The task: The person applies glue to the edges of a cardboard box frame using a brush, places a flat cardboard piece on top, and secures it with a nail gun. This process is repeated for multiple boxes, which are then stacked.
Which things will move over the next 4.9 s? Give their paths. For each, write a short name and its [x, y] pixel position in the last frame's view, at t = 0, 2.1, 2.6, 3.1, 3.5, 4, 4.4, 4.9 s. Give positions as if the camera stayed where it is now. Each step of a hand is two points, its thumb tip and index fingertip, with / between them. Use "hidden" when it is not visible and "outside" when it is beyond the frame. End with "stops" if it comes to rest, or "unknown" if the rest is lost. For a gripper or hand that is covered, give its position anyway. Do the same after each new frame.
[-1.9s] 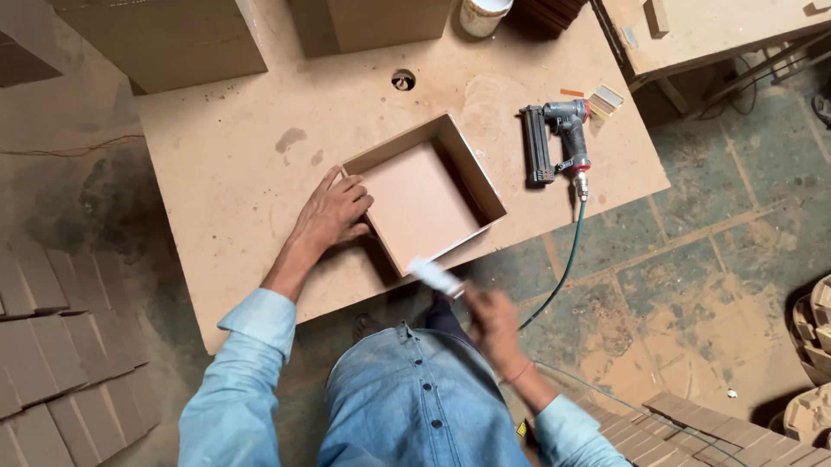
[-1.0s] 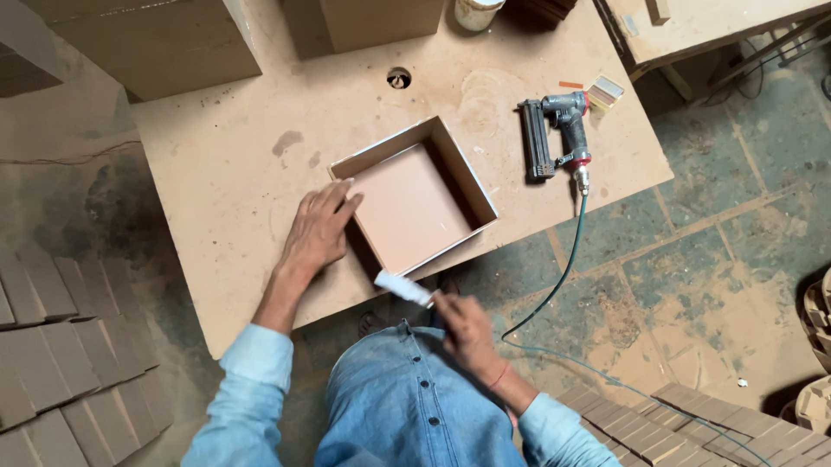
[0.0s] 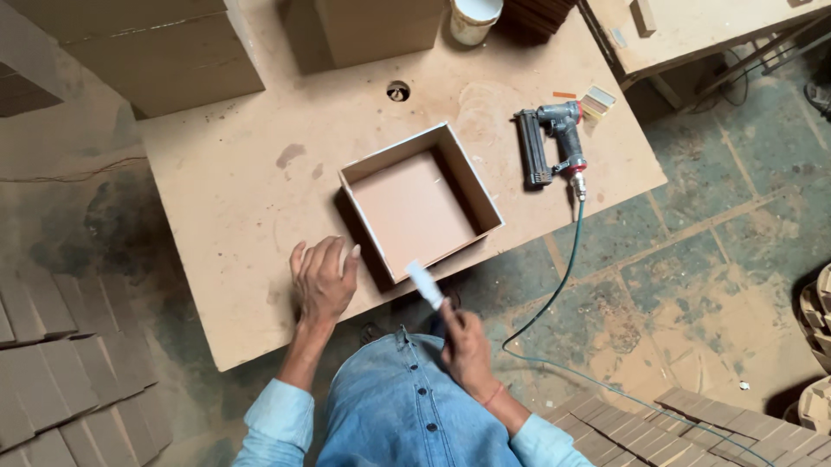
flat square cardboard piece: hidden outside outside [448, 185] [401, 168] [404, 188] stops
flat glue brush: [435, 297] [514, 17] stops
right hand: [454, 337]/[444, 299] outside outside [506, 184]/[512, 167] [453, 160]/[456, 131] [451, 182]/[455, 156] [461, 192]/[467, 170] [485, 233]/[481, 218]

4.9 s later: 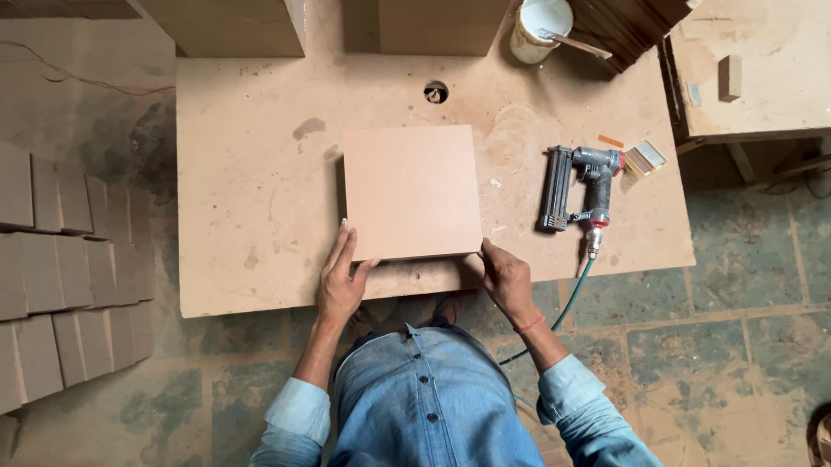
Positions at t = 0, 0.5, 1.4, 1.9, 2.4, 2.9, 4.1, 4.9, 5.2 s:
gray and red nail gun: [579, 184] [579, 184] [555, 264] [512, 284] [459, 284] [434, 287] [382, 286] [569, 247] [591, 189]
left hand: [373, 260]/[352, 227] [370, 265]/[352, 236] [381, 265]/[362, 237] [387, 265]/[368, 236] [371, 261]/[365, 235] [367, 265]/[365, 238] [349, 270]/[373, 238] [485, 157]/[453, 116] [475, 179]/[457, 150]
right hand: [482, 257]/[482, 241] [493, 257]/[492, 237] [552, 290]/[554, 280] [504, 312]/[517, 310] [457, 317]/[466, 305] [430, 321]/[439, 298] [380, 321]/[391, 297] [555, 273]/[562, 260] [587, 217]/[585, 203]

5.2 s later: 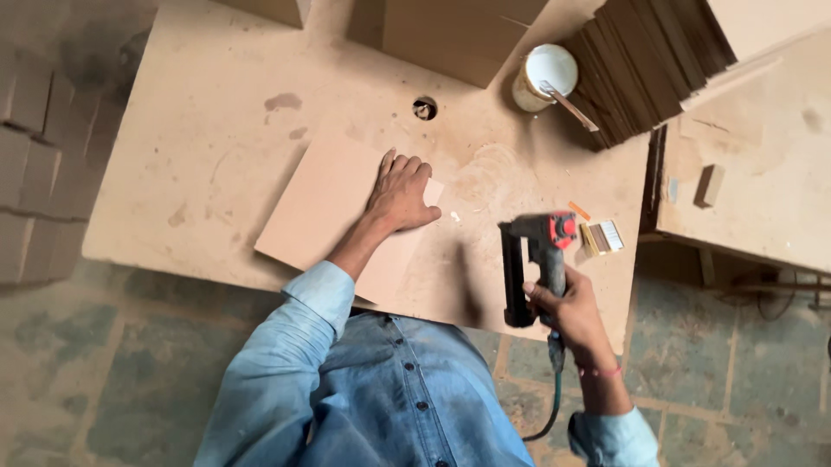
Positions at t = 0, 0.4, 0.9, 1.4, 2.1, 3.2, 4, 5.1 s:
square cardboard box with base: [348, 221] [346, 221] [346, 221] [346, 221] [346, 221] [324, 175] [349, 187] [349, 187]
flat square cardboard piece: [348, 215] [344, 215] [344, 215] [344, 215] [344, 215] [322, 168] [347, 180] [347, 180]
gray and red nail gun: [536, 259] [491, 195] [485, 198] [471, 223] [453, 269] [521, 276] [482, 187] [446, 236]
left hand: [434, 210]/[426, 176] [435, 214]/[431, 175] [438, 208]/[430, 157] [411, 258]/[398, 221] [393, 293]/[375, 258] [346, 142]/[307, 95] [417, 211]/[418, 189] [385, 261]/[380, 234]
right hand: [524, 285]/[528, 270] [500, 227]/[497, 208] [500, 231]/[488, 208] [490, 255]/[480, 232] [475, 301]/[472, 285] [513, 302]/[520, 297] [492, 219]/[485, 199] [463, 270]/[453, 242]

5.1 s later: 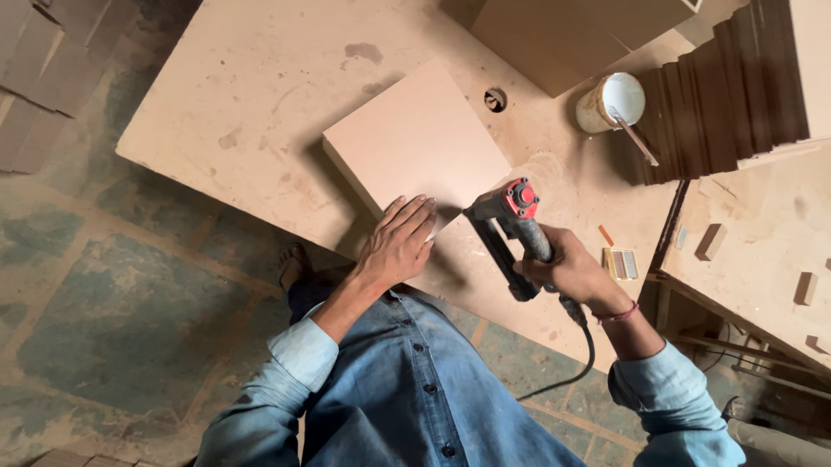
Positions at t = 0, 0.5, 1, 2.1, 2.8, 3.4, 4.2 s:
square cardboard box with base: [414, 160] [414, 160] [435, 178] [441, 185] [441, 185] [441, 185] [403, 212]
flat square cardboard piece: [417, 152] [417, 152] [440, 170] [449, 183] [449, 183] [449, 183] [409, 208]
gray and red nail gun: [506, 232] [465, 257] [509, 275] [434, 278] [387, 250] [386, 248] [565, 252]
left hand: [430, 242]/[430, 214] [416, 257]/[414, 224] [380, 211]/[375, 157] [366, 226]/[377, 208] [353, 215]/[378, 206] [345, 212]/[380, 208] [346, 253]/[331, 221]
right hand: [518, 269]/[509, 239] [487, 298]/[481, 279] [500, 313]/[506, 300] [431, 324]/[441, 305] [391, 308]/[407, 284] [394, 304]/[409, 296] [559, 266]/[555, 262]

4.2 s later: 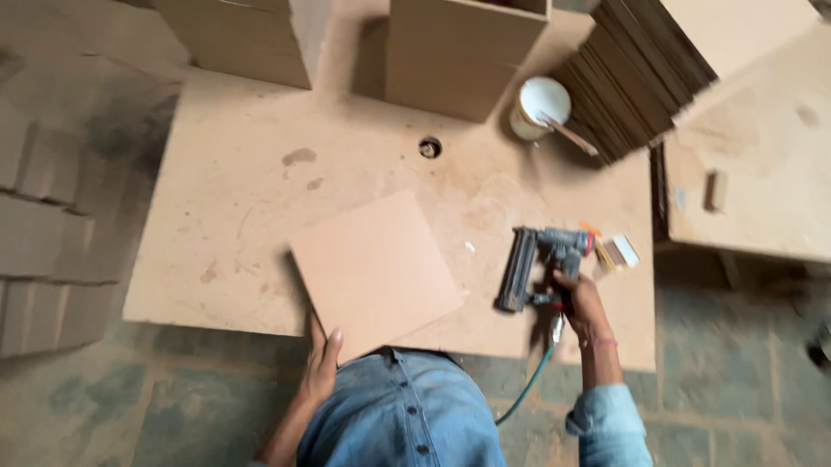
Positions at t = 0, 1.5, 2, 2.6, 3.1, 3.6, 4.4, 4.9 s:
square cardboard box with base: [377, 279] outside outside outside outside stops
flat square cardboard piece: [377, 275] outside outside outside outside outside hidden hidden
open square cardboard frame: [467, 16] [467, 16] [467, 16] [467, 16] [467, 16] outside [383, 243] [385, 248]
left hand: [336, 334]/[320, 307] outside outside outside [89, 65]/[85, 53] [320, 234]/[317, 219] [328, 286]/[319, 253] [327, 288]/[315, 257]
right hand: [556, 274]/[552, 270] outside outside outside outside [486, 47]/[491, 34] [499, 151]/[504, 134] [562, 134]/[575, 119]

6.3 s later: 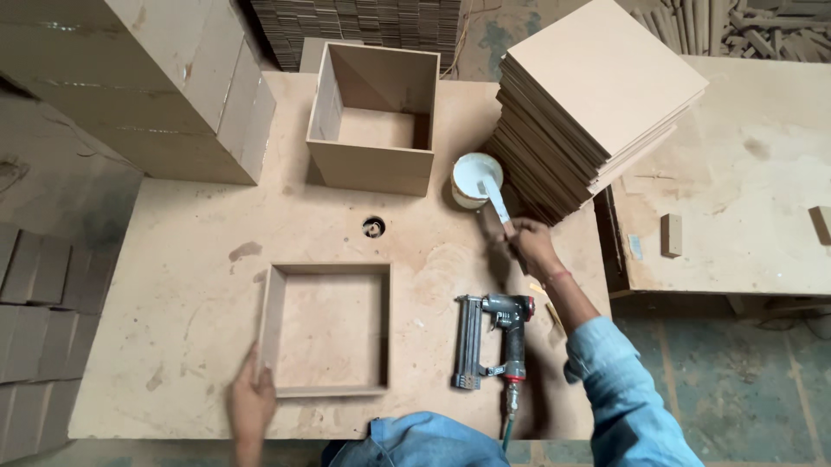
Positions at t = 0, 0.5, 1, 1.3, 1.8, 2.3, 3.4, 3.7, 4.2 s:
flat glue brush: [503, 214] [414, 290] [409, 285] [415, 407] [401, 429] [298, 458] [303, 462] [300, 464] [344, 432]
open square cardboard frame: [326, 330] [319, 328] [319, 327] [324, 325] [335, 340] [340, 339] [331, 358] [336, 347] [302, 343]
left hand: [265, 367]/[253, 341] [249, 353]/[243, 323] [250, 354]/[245, 321] [253, 357]/[246, 324] [253, 386]/[251, 361] [267, 373]/[289, 329] [250, 366]/[274, 342] [272, 377]/[274, 354] [269, 398]/[265, 384]
right hand: [507, 228]/[498, 221] [438, 299]/[426, 284] [447, 301]/[422, 280] [459, 402]/[427, 387] [416, 461]/[414, 433] outside/[318, 461] outside outside/[320, 466] outside/[358, 435]

